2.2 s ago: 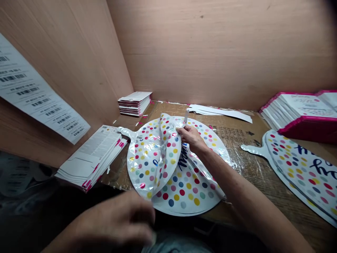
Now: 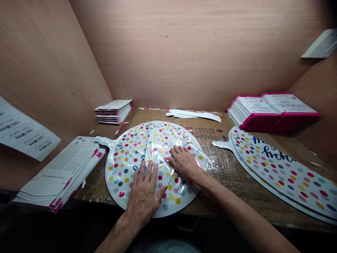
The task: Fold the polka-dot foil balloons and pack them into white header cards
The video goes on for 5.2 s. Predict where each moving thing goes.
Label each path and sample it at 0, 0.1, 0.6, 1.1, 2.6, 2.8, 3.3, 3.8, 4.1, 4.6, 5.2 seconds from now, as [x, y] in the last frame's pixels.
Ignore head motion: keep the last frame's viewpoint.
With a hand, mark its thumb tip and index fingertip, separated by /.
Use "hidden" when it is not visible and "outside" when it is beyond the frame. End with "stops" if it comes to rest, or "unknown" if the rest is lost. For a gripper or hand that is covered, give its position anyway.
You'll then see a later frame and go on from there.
polka-dot happy birthday foil balloon: [170, 162] [169, 162] [168, 161] [169, 165] [165, 160] [164, 165] [169, 167] [168, 136] [170, 136] [172, 138] [174, 146]
left hand: [163, 186]/[156, 168] [162, 188]/[156, 169] [158, 173]/[152, 157] [165, 174]/[158, 156] unknown
right hand: [167, 158]/[171, 153] [167, 159]/[170, 153] [175, 155]/[178, 149] [150, 117]/[157, 116] [187, 173]/[189, 161] [195, 154]/[196, 141] [189, 156]/[184, 156] [187, 136]/[191, 143] [190, 137]/[193, 144] [185, 148]/[182, 140] [190, 166]/[187, 168]

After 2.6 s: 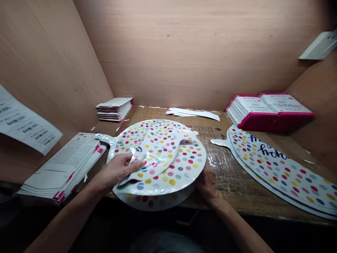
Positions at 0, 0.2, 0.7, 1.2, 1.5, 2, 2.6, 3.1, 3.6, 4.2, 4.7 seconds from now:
polka-dot happy birthday foil balloon: [164, 156] [163, 160] [167, 163] [167, 134] [169, 134] [170, 136] [173, 143] [152, 161] [152, 148] [155, 145] [160, 142]
right hand: [185, 169]/[187, 157] [193, 151]/[194, 138] [187, 153]/[182, 153] [186, 134]/[190, 141] [188, 135]/[191, 142] [183, 145]/[180, 138] [188, 162]/[185, 164] [168, 179]/[159, 159] [166, 152]/[164, 155] [163, 141]/[166, 145] [152, 150]/[152, 144]

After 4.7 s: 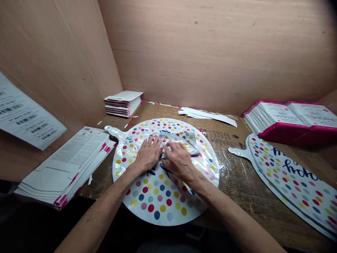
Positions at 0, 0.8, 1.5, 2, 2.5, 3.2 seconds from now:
polka-dot happy birthday foil balloon: [173, 145] [175, 153] [157, 184] [174, 192] [196, 189] [168, 192]
white header card sleeve: [63, 161] [63, 161] [63, 161] [70, 161] [134, 166] [150, 157]
left hand: [159, 149]/[161, 141] [163, 149]/[160, 152] [155, 159]/[153, 156] [85, 169]/[85, 171] [145, 161]/[140, 164] [150, 173]/[152, 172]
right hand: [164, 154]/[164, 146] [185, 149]/[186, 154] [155, 166]/[159, 168] [170, 171]/[177, 177] [195, 171]/[197, 177] [166, 172]/[168, 174]

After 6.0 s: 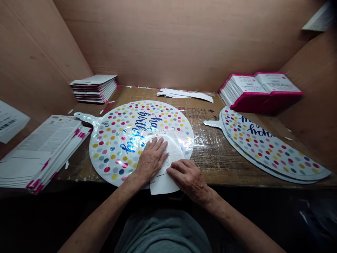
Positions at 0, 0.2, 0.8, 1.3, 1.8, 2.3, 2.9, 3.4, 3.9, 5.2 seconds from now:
polka-dot happy birthday foil balloon: [141, 141] [141, 141] [141, 141] [141, 141] [141, 141] [141, 141] [141, 141] [141, 141] [148, 141] [167, 144]
white header card sleeve: [164, 160] [164, 161] [170, 160] [166, 152] [167, 149] [146, 130] [120, 108] [91, 78] stops
left hand: [166, 153]/[167, 144] [167, 154]/[167, 144] [172, 153]/[171, 143] [163, 175]/[161, 176] [158, 157]/[155, 154] unknown
right hand: [170, 173]/[169, 173] [168, 174]/[169, 174] [186, 195]/[187, 188] [177, 174]/[177, 172] [179, 171]/[174, 165] [132, 146]/[138, 146] [115, 152]/[115, 155] [112, 154]/[114, 158] [91, 138]/[90, 137] [179, 131]/[181, 137]

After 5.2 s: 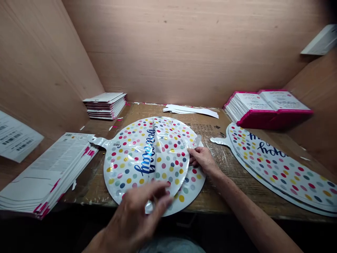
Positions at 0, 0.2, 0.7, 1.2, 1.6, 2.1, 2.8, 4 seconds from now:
polka-dot happy birthday foil balloon: [175, 162] [175, 162] [170, 164] [167, 166] [173, 162] [164, 158] [168, 166] [173, 135]
left hand: [168, 205]/[169, 190] [168, 185]/[159, 163] [144, 209]/[141, 192] [134, 205]/[137, 193] [149, 177]/[140, 188] [141, 154]/[136, 158] [180, 164]/[176, 147] [146, 141]/[146, 135]
right hand: [187, 149]/[189, 156] [192, 145]/[195, 147] unknown

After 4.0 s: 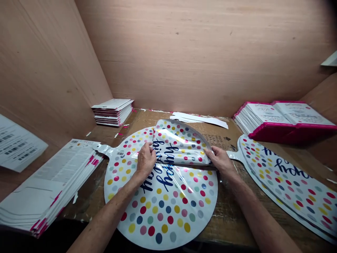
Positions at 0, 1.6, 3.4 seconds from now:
polka-dot happy birthday foil balloon: [180, 145] [170, 166] [157, 159]
left hand: [151, 151]/[152, 144] [171, 182]/[181, 167] [141, 160]/[146, 162]
right hand: [203, 148]/[202, 152] [180, 192]/[178, 178] [170, 158]/[171, 165]

